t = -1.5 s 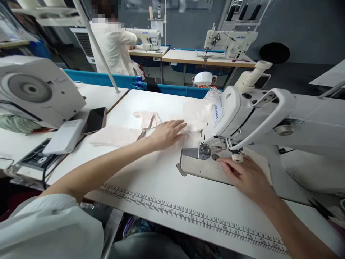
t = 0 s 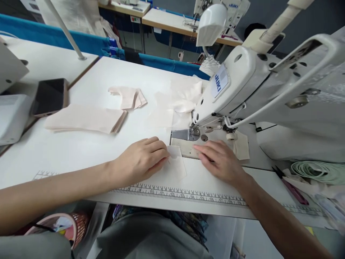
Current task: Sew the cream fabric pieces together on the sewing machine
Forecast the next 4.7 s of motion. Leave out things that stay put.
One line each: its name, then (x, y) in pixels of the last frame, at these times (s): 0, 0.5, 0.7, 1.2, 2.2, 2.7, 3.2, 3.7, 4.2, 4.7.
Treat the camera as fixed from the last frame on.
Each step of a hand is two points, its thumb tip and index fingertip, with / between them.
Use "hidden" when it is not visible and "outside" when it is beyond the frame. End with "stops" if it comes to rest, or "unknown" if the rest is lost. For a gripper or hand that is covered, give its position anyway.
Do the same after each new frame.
small sheer fabric piece: (174, 164) (185, 155) (186, 153) (185, 151) (175, 156) stops
large pale cream fabric panel: hidden hidden hidden hidden (97, 121) (126, 157) (129, 158) (125, 162) (127, 161) (125, 164)
left hand: (168, 159)/(170, 159) (177, 159)/(180, 142) (176, 150)/(179, 136) (166, 146)/(172, 135) (100, 122)/(100, 126) (150, 197)/(153, 166) (154, 203)/(153, 169) (148, 201)/(154, 176) (150, 203)/(158, 179) (146, 204)/(156, 181)
right hand: (199, 153)/(191, 147) (192, 159)/(189, 147) (195, 156)/(190, 145) (193, 158)/(189, 146) (202, 158)/(195, 149) (202, 157)/(194, 150) (204, 162)/(191, 162) (196, 166)/(184, 160) (176, 169)/(165, 170) (182, 164)/(171, 169)

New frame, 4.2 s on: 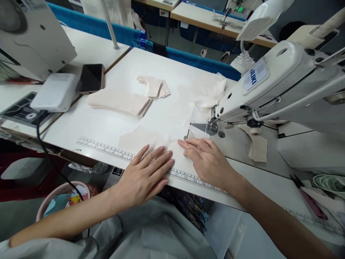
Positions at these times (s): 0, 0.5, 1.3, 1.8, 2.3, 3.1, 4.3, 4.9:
large pale cream fabric panel: (151, 141) (151, 142) (127, 136) (125, 136) (123, 138) (144, 147) (202, 138) (199, 139)
left hand: (167, 179)/(176, 161) (164, 179)/(177, 160) (135, 161)/(138, 142) (134, 163)/(137, 145) (130, 166)/(133, 148) (152, 179)/(160, 167) (209, 129)/(204, 134) (203, 129)/(201, 132)
right hand: (193, 156)/(182, 155) (200, 152)/(188, 155) (149, 144)/(135, 132) (146, 141)/(136, 130) (143, 145)/(131, 132) (201, 164)/(185, 153) (214, 154)/(202, 152) (209, 154)/(199, 153)

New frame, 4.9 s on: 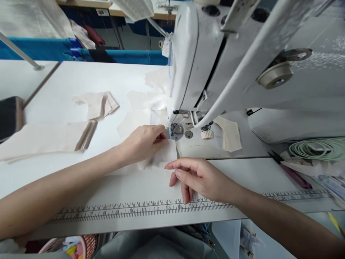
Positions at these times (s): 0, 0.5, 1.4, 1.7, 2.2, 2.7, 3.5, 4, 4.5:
large pale cream fabric panel: (158, 155) (159, 156) (158, 156) (158, 154) (155, 152) (160, 150) (148, 152) stops
small curved cream fabric piece: (230, 133) (230, 133) (230, 133) (230, 133) (230, 133) (230, 133) (229, 131) (230, 128) (256, 133)
left hand: (163, 139)/(163, 143) (162, 140)/(162, 143) (161, 137)/(159, 137) (145, 144)/(144, 138) (157, 166)/(160, 165) (161, 170)/(167, 165) (228, 152)/(233, 147) (237, 148)/(230, 147) (236, 144)/(234, 134)
right hand: (173, 172)/(163, 171) (177, 173)/(167, 174) (176, 155)/(173, 143) (183, 154)/(172, 143) (186, 154)/(173, 143) (192, 150)/(180, 140) (249, 140)/(242, 145) (266, 129)/(255, 129) (299, 141)/(291, 135)

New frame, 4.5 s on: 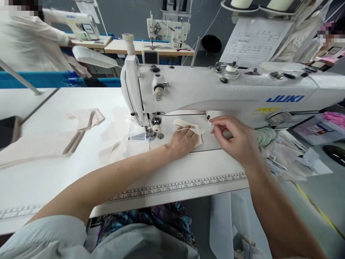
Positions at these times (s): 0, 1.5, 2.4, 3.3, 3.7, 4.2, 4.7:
small curved cream fabric piece: (204, 129) (162, 172) (156, 178) (161, 176) (165, 176) (162, 175) (162, 176)
left hand: (195, 140)/(195, 133) (157, 207)/(162, 189) (157, 230)/(160, 201) (161, 225)/(165, 196) (162, 220)/(168, 196) (161, 218)/(167, 194) (154, 222)/(161, 201)
right hand: (217, 128)/(211, 125) (168, 178)/(161, 167) (165, 185)/(149, 171) (173, 182)/(159, 167) (175, 188)/(167, 174) (168, 182)/(162, 168) (171, 179)/(163, 165)

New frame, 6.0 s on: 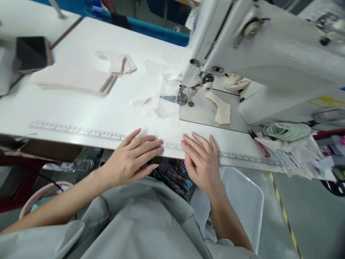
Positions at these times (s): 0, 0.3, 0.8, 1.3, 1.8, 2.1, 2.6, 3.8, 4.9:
small curved cream fabric piece: (171, 141) (158, 141) (156, 141) (160, 140) (161, 148) (158, 150) (39, 80) (108, 121) (107, 125)
left hand: (156, 162)/(167, 150) (138, 156)/(145, 142) (144, 158)/(155, 143) (142, 157)/(153, 143) (143, 157)/(155, 150) (143, 156)/(150, 155) (40, 93)/(46, 95) (104, 110)/(99, 113) (97, 129)/(110, 116)
right hand: (187, 153)/(178, 143) (177, 154)/(165, 143) (165, 156)/(159, 143) (174, 154)/(168, 143) (173, 158)/(167, 154) (175, 157)/(168, 156) (69, 82)/(64, 86) (122, 128)/(113, 126) (126, 143)/(112, 142)

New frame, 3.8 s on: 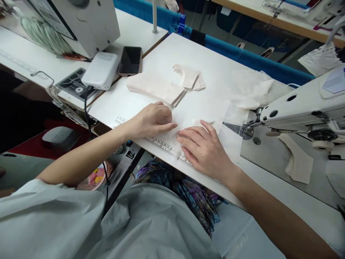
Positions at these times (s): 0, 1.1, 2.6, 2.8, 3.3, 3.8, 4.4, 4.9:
small curved cream fabric piece: (174, 135) (171, 139) (172, 139) (164, 138) (170, 142) (175, 137) (165, 129) (172, 137)
left hand: (176, 125)/(168, 126) (161, 139)/(177, 131) (152, 156)/(163, 143) (148, 145)/(157, 130) (165, 142)/(177, 128) (160, 138)/(162, 140) (161, 113)/(164, 109) (164, 138)/(175, 125)
right hand: (185, 147)/(176, 142) (187, 167)/(173, 159) (193, 140)/(184, 133) (176, 162)/(178, 152) (174, 164)/(174, 167) (201, 135)/(201, 142) (190, 147)/(194, 153) (184, 165)/(176, 153)

